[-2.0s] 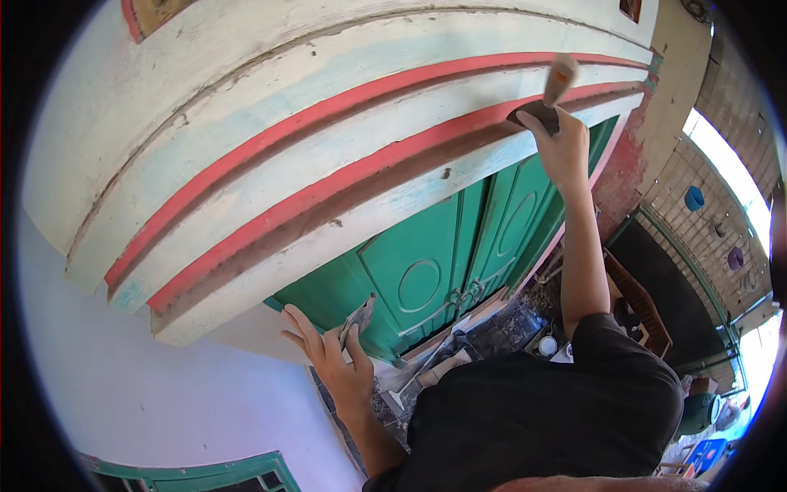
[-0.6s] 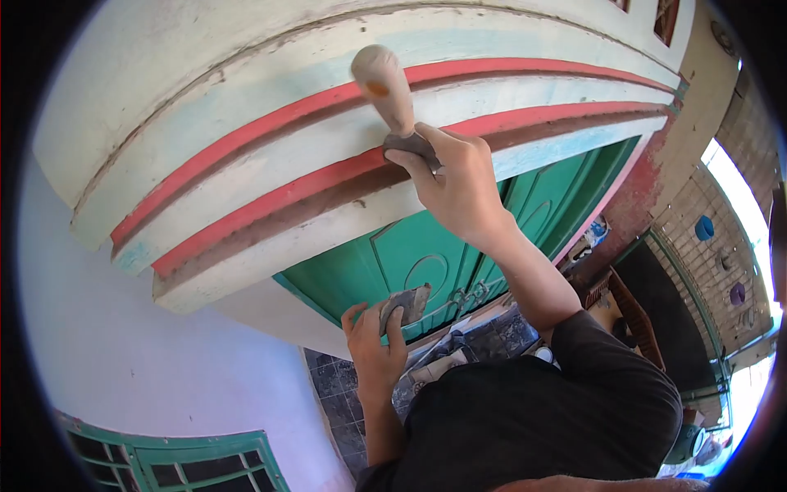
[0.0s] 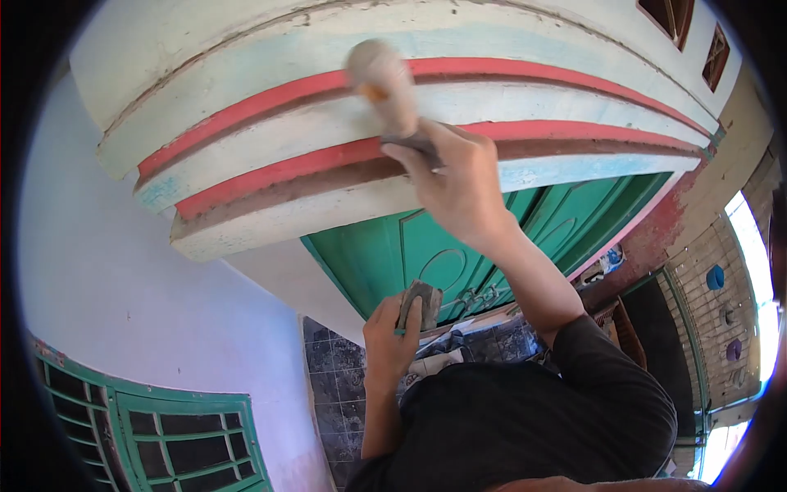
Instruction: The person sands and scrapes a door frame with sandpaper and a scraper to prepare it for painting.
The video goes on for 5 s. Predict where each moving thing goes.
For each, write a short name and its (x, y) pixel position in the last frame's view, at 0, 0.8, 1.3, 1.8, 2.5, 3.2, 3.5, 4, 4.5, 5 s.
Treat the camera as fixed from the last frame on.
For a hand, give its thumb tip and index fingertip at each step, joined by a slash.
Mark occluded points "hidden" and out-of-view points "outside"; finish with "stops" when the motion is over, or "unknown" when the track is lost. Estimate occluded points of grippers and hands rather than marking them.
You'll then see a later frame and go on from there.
wooden-handled metal scraper: (403, 132) (338, 155) (327, 145) (293, 154) (296, 170) (293, 151) (277, 167) (320, 136) (383, 110) (419, 126)
folded gray sandpaper: (419, 306) (347, 278) (344, 258) stops
left hand: (413, 302)/(408, 292) (352, 275)/(349, 266) (346, 259)/(347, 247) (344, 256)/(340, 250) (346, 258)/(346, 250) (339, 259)/(337, 252) stops
right hand: (396, 150)/(399, 135) (343, 168)/(342, 151) (323, 169)/(320, 152) (292, 182)/(290, 164) (306, 189)/(301, 174) (292, 181)/(287, 164) (304, 176)/(298, 161) (324, 167)/(326, 158) (353, 163)/(362, 156) (418, 148)/(425, 147)

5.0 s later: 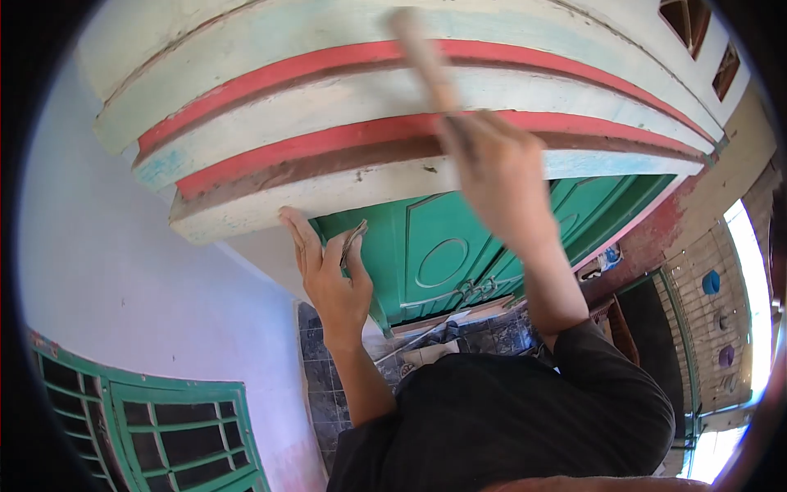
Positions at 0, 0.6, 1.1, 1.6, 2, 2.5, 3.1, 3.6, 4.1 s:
wooden-handled metal scraper: (448, 108) (415, 142) (529, 230) (339, 321) (606, 147) (601, 134) (556, 125) (528, 119) (637, 149)
folded gray sandpaper: (352, 244) (345, 245) (330, 304) (320, 343) (343, 306) (402, 227) (394, 205) (393, 206) (400, 208)
left hand: (353, 241)/(352, 234) (342, 243)/(341, 231) (326, 299)/(325, 288) (333, 337)/(326, 331) (332, 293)/(328, 292) (400, 216)/(390, 208) (390, 188)/(381, 185) (391, 190)/(382, 187) (397, 191)/(389, 189)
right hand: (446, 130)/(452, 130) (449, 157)/(440, 137) (527, 181)/(533, 169) (314, 310)/(297, 278) (555, 133)/(558, 125) (569, 133)/(569, 130) (524, 133)/(525, 122) (497, 135)/(503, 109) (611, 143)/(613, 145)

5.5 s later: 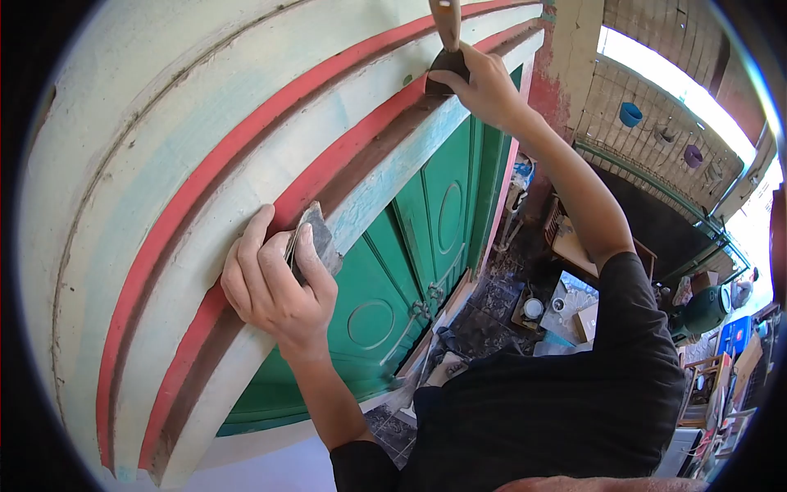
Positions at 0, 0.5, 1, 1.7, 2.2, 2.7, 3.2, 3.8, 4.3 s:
wooden-handled metal scraper: (451, 50) (442, 58) (436, 70) (424, 58) (405, 83) (426, 71) (421, 78) (392, 110) (475, 46)
right hand: (437, 75)/(440, 63) (427, 86)/(427, 66) (415, 93)/(421, 76) (401, 91)/(407, 71) (391, 122)/(391, 102) (411, 98)/(417, 82) (402, 113)/(402, 88) (385, 130)/(385, 110) (465, 61)/(474, 53)

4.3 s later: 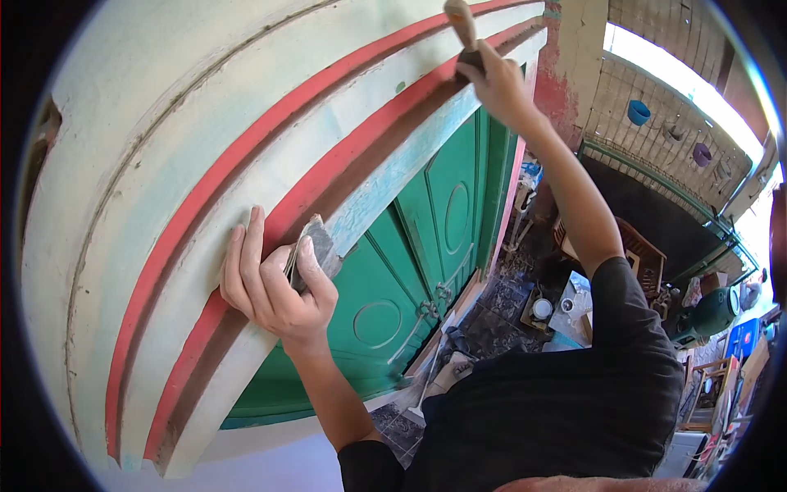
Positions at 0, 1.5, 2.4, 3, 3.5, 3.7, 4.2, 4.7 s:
wooden-handled metal scraper: (470, 49) (449, 46) (423, 75) (402, 71) (398, 79) (340, 133) (362, 109) (295, 219)
folded gray sandpaper: (312, 251) (307, 266) (275, 287) (273, 289) (275, 288) (274, 289) (324, 341) (347, 365)
left hand: (300, 236)/(292, 252) (293, 253)/(283, 265) (268, 271)/(259, 282) (265, 276)/(261, 285) (270, 274)/(263, 284) (269, 273)/(264, 285) (325, 330)/(316, 338) (345, 357)/(338, 365)
right hand: (461, 64)/(469, 56) (433, 70)/(445, 59) (413, 91)/(429, 84) (387, 102)/(405, 88) (387, 103)/(403, 94) (332, 166)/(344, 146) (353, 136)/(364, 126) (291, 221)/(302, 214)

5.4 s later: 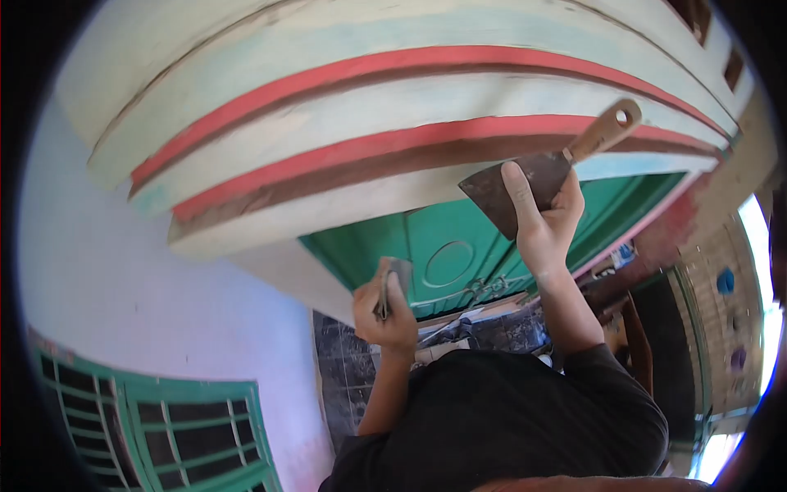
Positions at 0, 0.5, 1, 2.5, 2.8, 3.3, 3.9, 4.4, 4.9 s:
wooden-handled metal scraper: (566, 157) (535, 210) (544, 199) (547, 187) (548, 189) stops
folded gray sandpaper: (392, 285) (227, 255) (273, 243) (240, 245) (238, 253) (248, 237) (243, 235) (263, 235) (231, 247)
left hand: (390, 277)/(379, 282) (220, 241)/(210, 252) (305, 229)/(274, 228) (237, 234)/(219, 246) (242, 246)/(223, 255) (252, 218)/(221, 231) (256, 221)/(219, 226) (277, 229)/(243, 227) (216, 251)/(191, 248)
right hand: (510, 168)/(519, 159) (485, 187)/(489, 190) (493, 180)/(508, 190) (495, 174)/(508, 180) (502, 175)/(514, 181) (509, 174)/(516, 183) (505, 174)/(511, 176) (507, 170)/(516, 181) (508, 172)/(517, 180)

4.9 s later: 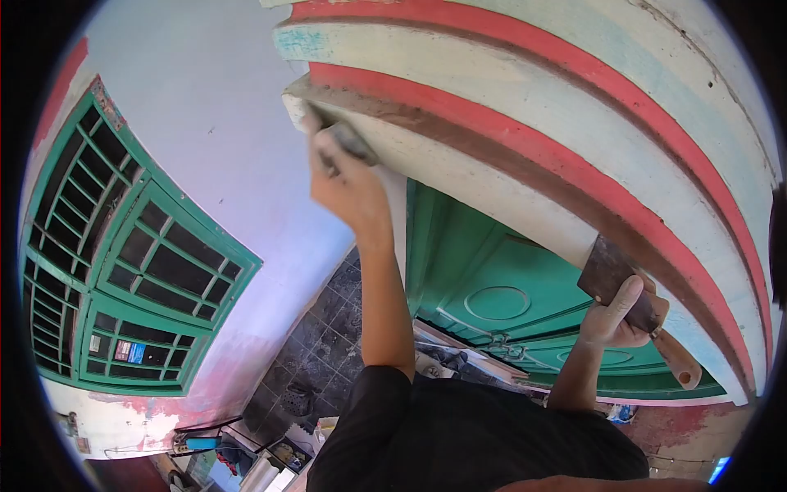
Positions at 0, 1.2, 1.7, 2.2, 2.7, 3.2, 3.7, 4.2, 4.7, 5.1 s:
wooden-handled metal scraper: (652, 328) (651, 331) (657, 324) (658, 320) (504, 107) (409, 73) (421, 84) (396, 85) (378, 88) hidden
folded gray sandpaper: (343, 139) (503, 202) (500, 205) (475, 190) (458, 210) (348, 199) (347, 212) (338, 219) stops
left hand: (327, 131)/(304, 111) (499, 235)/(519, 214) (501, 239)/(518, 205) (478, 221)/(493, 192) (466, 247)/(471, 214) (349, 205)/(343, 179) (347, 217)/(336, 189) (341, 226)/(328, 197) (331, 227)/(329, 202) (338, 223)/(324, 195)
right hand: (635, 280)/(633, 292) (627, 283)/(631, 294) (638, 277)/(633, 290) (638, 276)/(638, 271) (438, 131)/(456, 117) (393, 93)/outside (404, 92)/(416, 93) (372, 85)/(386, 81) (352, 83)/(361, 76) (342, 79)/(354, 76)

